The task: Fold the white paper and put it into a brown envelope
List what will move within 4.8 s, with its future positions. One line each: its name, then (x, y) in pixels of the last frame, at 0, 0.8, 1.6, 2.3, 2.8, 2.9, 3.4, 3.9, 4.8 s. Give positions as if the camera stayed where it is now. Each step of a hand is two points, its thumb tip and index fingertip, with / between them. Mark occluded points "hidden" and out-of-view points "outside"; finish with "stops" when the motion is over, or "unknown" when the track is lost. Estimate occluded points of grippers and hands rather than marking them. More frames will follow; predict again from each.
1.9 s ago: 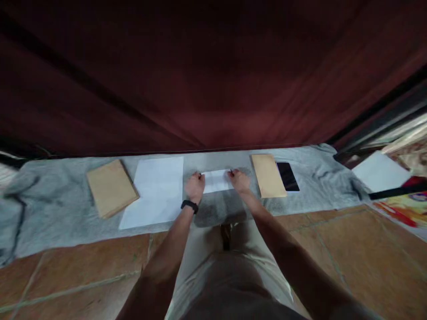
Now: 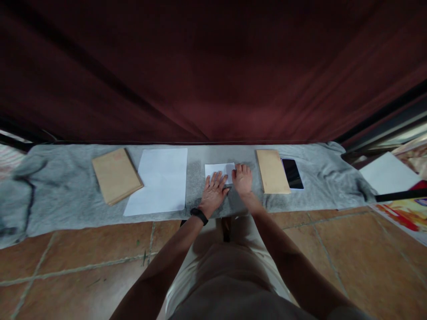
left hand: (227, 190)/(227, 177) (220, 191)/(220, 178) (222, 187)/(220, 175) (217, 181)/(212, 170) (216, 181)/(212, 170) (216, 181)/(212, 170) (215, 182)/(212, 170) (216, 181)/(213, 171) (207, 183)/(208, 177)
right hand: (234, 171)/(236, 168) (223, 188)/(222, 178) (229, 189)/(231, 178) (230, 188)/(231, 177) (220, 178)/(218, 170) (221, 177)/(220, 169) (234, 176)/(237, 169) (234, 172)/(230, 173) (220, 196)/(215, 189)

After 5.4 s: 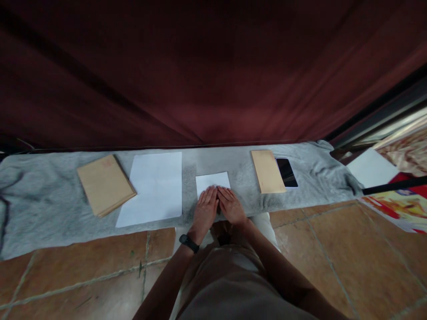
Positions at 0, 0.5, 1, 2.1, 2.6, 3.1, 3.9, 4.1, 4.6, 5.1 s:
left hand: (216, 201)/(217, 189) (217, 209)/(212, 194) (214, 210)/(207, 195) (215, 191)/(212, 178) (212, 193)/(206, 180) (212, 193)/(206, 180) (210, 190)/(205, 178) (210, 191)/(204, 179) (209, 191)/(204, 178) (219, 208)/(220, 195)
right hand: (220, 202)/(214, 192) (226, 204)/(224, 192) (222, 200)/(220, 190) (223, 194)/(221, 184) (220, 188)/(217, 180) (224, 185)/(223, 175) (225, 184)/(223, 175) (227, 184)/(225, 175) (220, 202)/(219, 191) (227, 203)/(226, 190)

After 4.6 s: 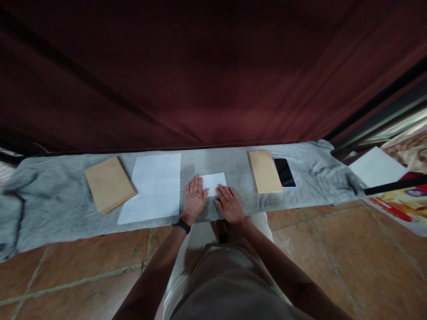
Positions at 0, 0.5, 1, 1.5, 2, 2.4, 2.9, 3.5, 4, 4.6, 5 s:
left hand: (207, 190)/(202, 178) (215, 207)/(217, 195) (214, 210)/(214, 197) (218, 207)/(218, 195) (219, 207)/(219, 195) (218, 207)/(218, 195) (206, 209)/(203, 195) (218, 190)/(218, 179) (201, 199)/(198, 188) (200, 189)/(194, 183) (205, 182)/(203, 178)
right hand: (217, 201)/(216, 190) (223, 202)/(223, 190) (220, 205)/(217, 195) (222, 201)/(220, 192) (222, 186)/(220, 177) (222, 202)/(218, 193) (223, 204)/(219, 195) (221, 204)/(219, 194) (222, 200)/(220, 191) (220, 197)/(221, 186) (221, 192)/(217, 184)

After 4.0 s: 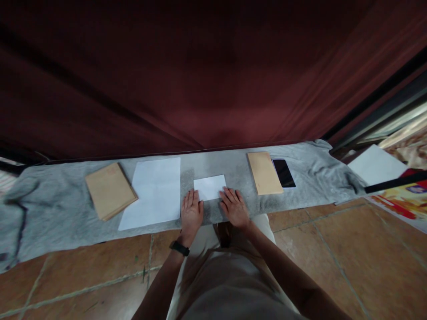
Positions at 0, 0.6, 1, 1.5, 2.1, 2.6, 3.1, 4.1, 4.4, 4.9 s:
folded white paper: (210, 188) (210, 189) (211, 183) (223, 186) (215, 190) stops
left hand: (201, 202)/(198, 191) (200, 192)/(194, 187) (204, 186)/(203, 181) (214, 197)/(208, 189) (204, 199)/(201, 189) (216, 212)/(214, 200) (217, 214)/(215, 200) (211, 198)/(209, 187) (214, 210)/(215, 198) (215, 215)/(213, 202)
right hand: (222, 203)/(219, 193) (220, 200)/(221, 189) (221, 195)/(217, 187) (221, 194)/(218, 198) (219, 211)/(215, 201) (219, 210)/(214, 200) (226, 208)/(222, 197) (226, 208)/(223, 197) (223, 200)/(219, 192) (219, 196)/(216, 187)

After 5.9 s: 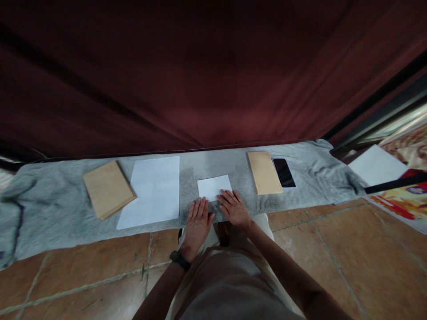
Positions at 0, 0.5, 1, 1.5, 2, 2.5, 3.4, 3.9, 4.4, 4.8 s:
left hand: (212, 215)/(209, 201) (210, 212)/(205, 200) (215, 205)/(214, 194) (206, 196)/(202, 185) (205, 198)/(203, 186) (203, 195)/(198, 185) (205, 198)/(203, 192) (211, 206)/(207, 194) (211, 200)/(208, 206) (208, 198)/(204, 199)
right hand: (221, 207)/(216, 198) (225, 205)/(221, 195) (222, 200)/(218, 192) (225, 189)/(226, 178) (229, 184)/(227, 181) (229, 188)/(226, 187) (234, 186)/(232, 188) (235, 186)/(232, 187) (235, 185)/(232, 188) (232, 187)/(231, 187)

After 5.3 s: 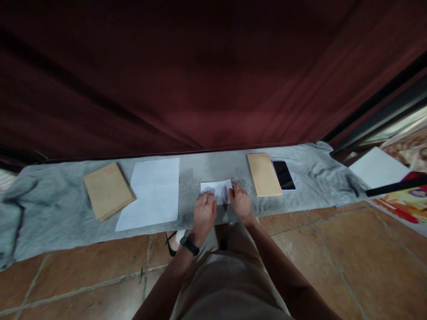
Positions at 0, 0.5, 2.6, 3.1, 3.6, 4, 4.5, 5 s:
brown envelope: (109, 190) (109, 190) (84, 194) (147, 196) (165, 202) (175, 205) (178, 202) (183, 205)
left hand: (215, 201)/(216, 196) (217, 200)/(210, 188) (70, 211)/(63, 221) (162, 206)/(155, 215) (188, 206)/(182, 215) (190, 211)/(183, 217) (196, 216)/(194, 217) (194, 219)/(190, 194)
right hand: (231, 190)/(231, 185) (232, 190)/(231, 185) (223, 200)/(224, 188) (224, 201)/(223, 189) (212, 200)/(210, 192) (199, 205)/(196, 204) (202, 202)/(200, 202) (210, 204)/(205, 201)

